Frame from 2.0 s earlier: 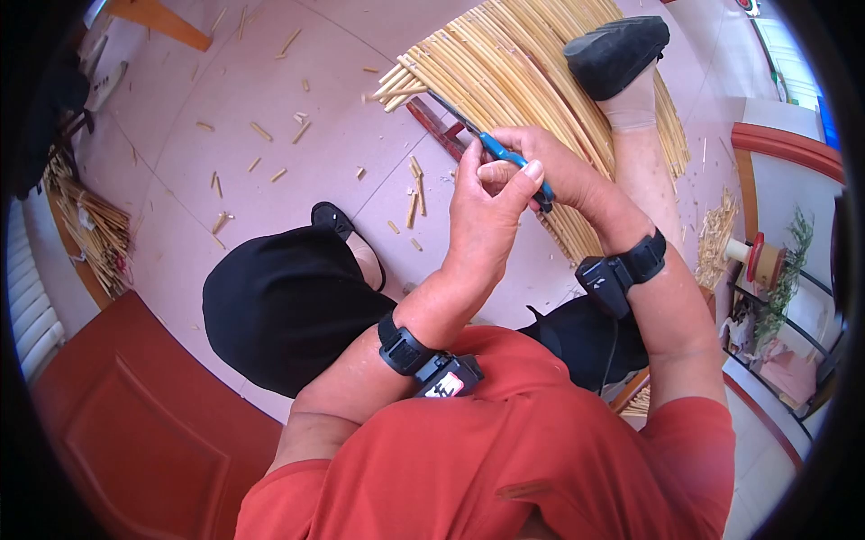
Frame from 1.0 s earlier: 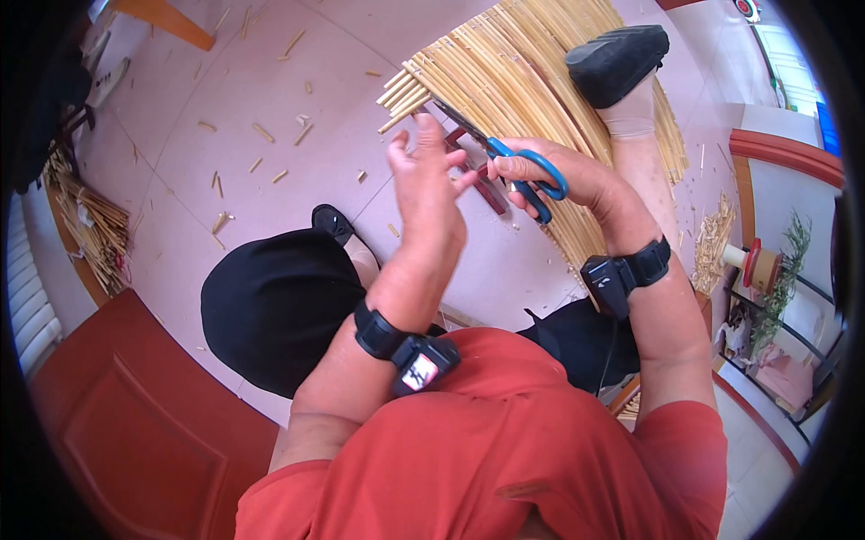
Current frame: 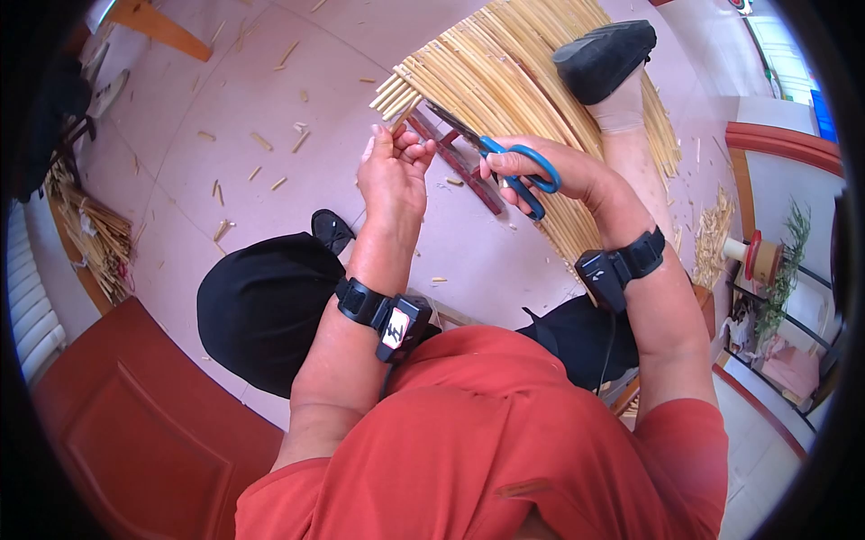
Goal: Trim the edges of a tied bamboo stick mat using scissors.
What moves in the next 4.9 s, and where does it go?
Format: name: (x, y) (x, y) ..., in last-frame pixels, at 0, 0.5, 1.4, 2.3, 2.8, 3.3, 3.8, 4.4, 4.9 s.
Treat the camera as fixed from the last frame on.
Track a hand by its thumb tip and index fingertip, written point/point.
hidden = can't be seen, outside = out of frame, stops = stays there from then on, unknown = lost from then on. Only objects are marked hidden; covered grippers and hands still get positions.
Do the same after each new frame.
blue-handled scissors: (495, 148) (486, 143) (481, 144) (485, 147) (486, 155) (478, 141) (482, 147) (476, 137) (483, 150)
left hand: (372, 127)/(398, 125) (443, 131)/(463, 149) (531, 167)/(488, 142) (523, 158)/(490, 144) (530, 160)/(481, 155) (521, 142)/(473, 140) (526, 155)/(489, 146) (516, 141)/(483, 136) (522, 157)/(484, 145)
right hand: (486, 156)/(494, 179) (472, 158)/(482, 170) (479, 170)/(480, 168) (478, 171)/(484, 169) (478, 179)/(478, 184) (473, 162)/(469, 168) (477, 176)/(482, 174) (468, 163)/(476, 165) (474, 172)/(477, 175)

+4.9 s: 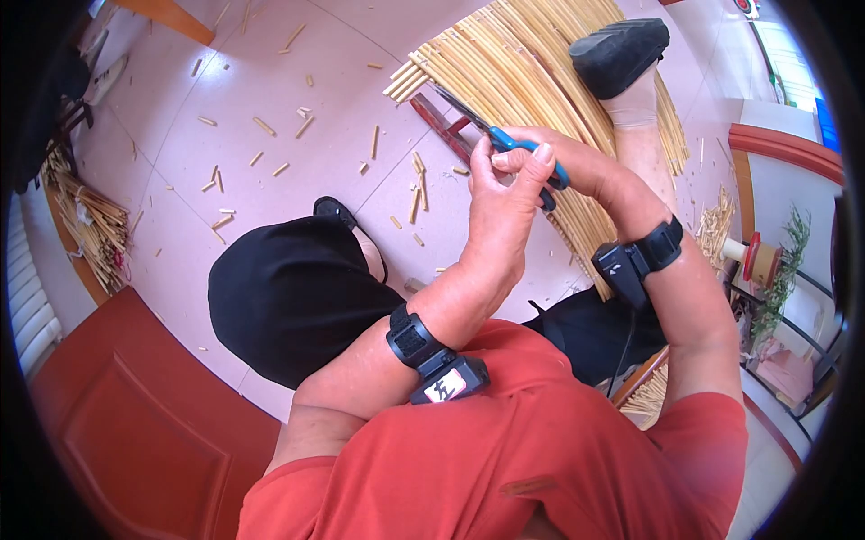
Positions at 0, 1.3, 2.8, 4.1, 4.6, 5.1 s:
blue-handled scissors: (500, 139) (501, 141) (484, 121) (475, 113) (472, 108) (485, 123)
left hand: (545, 148)/(500, 134) (543, 152)/(494, 137) (525, 126)/(481, 120) (515, 114)/(487, 112) (508, 109)/(477, 105) (528, 140)/(492, 115)
right hand: (492, 161)/(493, 165) (490, 162)/(492, 168) (473, 139)/(478, 149) (462, 126)/(470, 146) (457, 124)/(466, 135) (477, 150)/(482, 148)

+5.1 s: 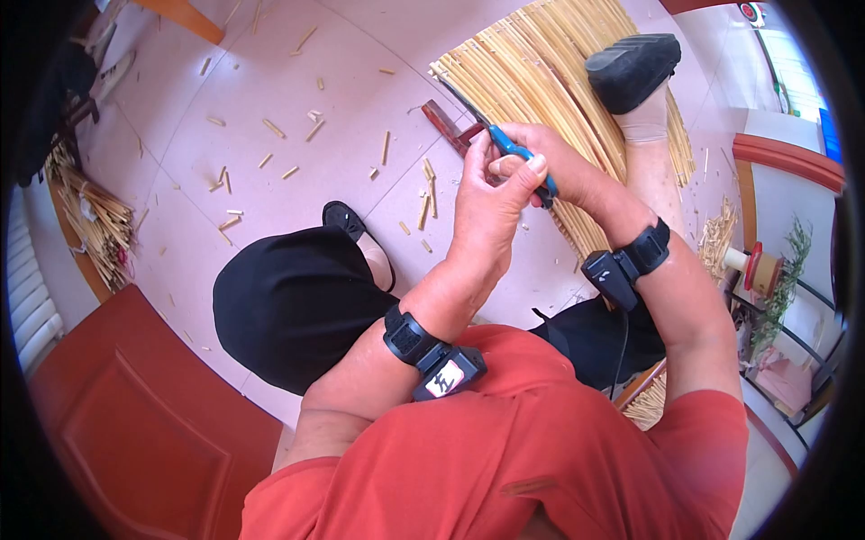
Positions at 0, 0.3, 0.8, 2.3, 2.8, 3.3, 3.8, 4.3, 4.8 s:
blue-handled scissors: (499, 138) (556, 189) (581, 305) (629, 446) (667, 449) (630, 393) (639, 349) (667, 266) (644, 257)
tied bamboo stick mat: (566, 99) (566, 99) (566, 99) (566, 99) (566, 99) (572, 102) (549, 107) (558, 110) (567, 115)
left hand: (543, 159)/(506, 130) (508, 170)/(485, 156) (552, 272)/(534, 239) (524, 418)/(529, 398) (535, 305)/(539, 275) (586, 252)/(574, 240) (496, 221)/(499, 200) (453, 207)/(462, 196) (511, 257)/(505, 222)
right hand: (490, 165)/(496, 163) (530, 212)/(526, 213) (562, 314)/(563, 298) (612, 455)/(627, 427) (668, 463)/(674, 432) (629, 402)/(619, 385) (626, 356)/(626, 339) (657, 254)/(663, 248) (655, 244)/(642, 243)

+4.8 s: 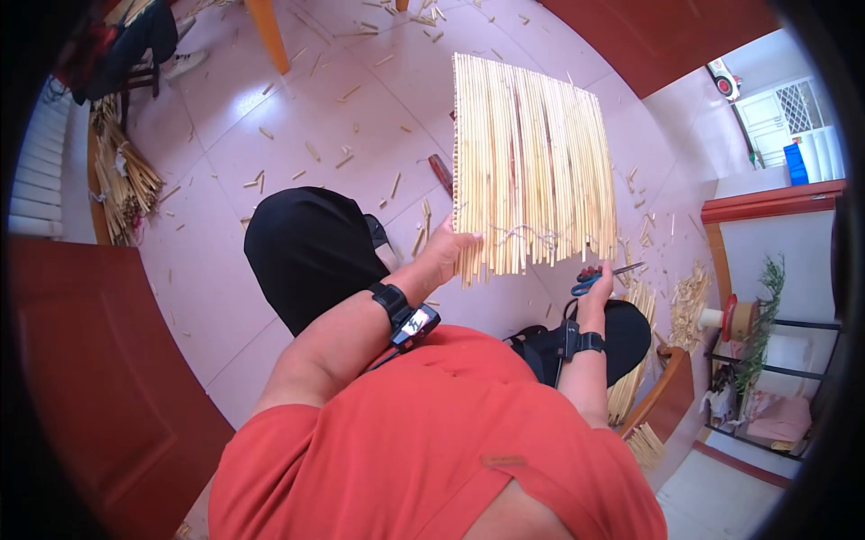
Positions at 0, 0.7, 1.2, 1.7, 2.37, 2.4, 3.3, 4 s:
blue-handled scissors: (601, 275) (592, 286) (653, 233) (687, 324) (692, 417) (691, 421) (653, 440) (601, 313)
tied bamboo stick mat: (531, 162) (560, 133) (634, 157) (671, 217) (708, 281) (710, 283) (661, 332) (596, 271)
left hand: (480, 235)/(477, 214) (495, 243)/(495, 210) (582, 304)/(594, 228) (616, 370)/(652, 326) (744, 344)/(776, 267) (746, 347)/(779, 268) (723, 356)/(741, 294) (617, 323)/(610, 268)
right hand: (610, 260)/(600, 265) (589, 276)/(585, 277) (658, 231)/(641, 216) (670, 313)/(680, 287) (681, 395)/(700, 369) (680, 399)/(699, 373) (643, 425)/(669, 401) (605, 296)/(595, 288)

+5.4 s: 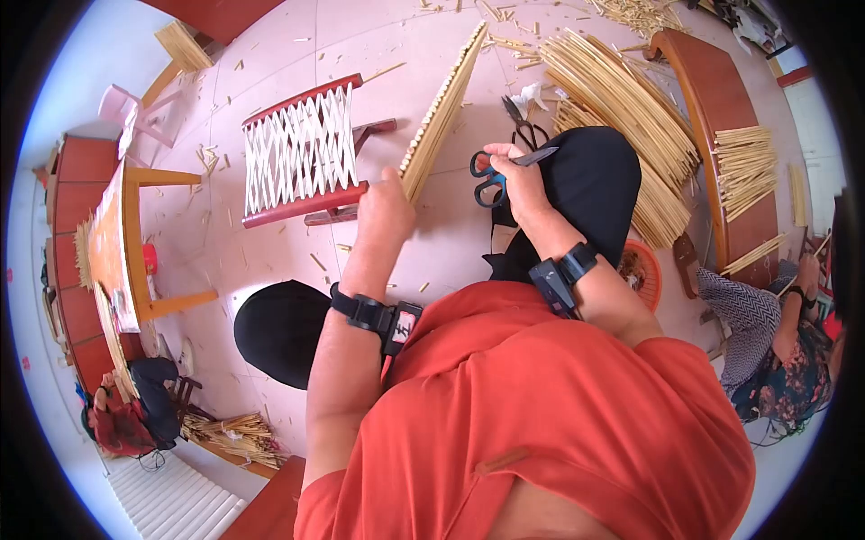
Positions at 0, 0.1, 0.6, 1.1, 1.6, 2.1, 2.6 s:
blue-handled scissors: (504, 169) (506, 170) (497, 179) (511, 173) (509, 173) (499, 185) (481, 226)
tied bamboo stick mat: (435, 121) (425, 131) (391, 136) (372, 158) (415, 156) (399, 135) (319, 149)
left hand: (392, 197)/(387, 187) (381, 190)/(371, 173) (359, 191)/(336, 175) (324, 176)/(313, 156) (380, 165)/(374, 151) (353, 187)/(340, 169) (300, 220)/(295, 206)
right hand: (492, 156)/(484, 150) (493, 158)/(485, 152) (478, 168)/(470, 167) (495, 157)/(486, 154) (495, 155)/(487, 151) (480, 162)/(472, 161) (472, 211)/(459, 214)

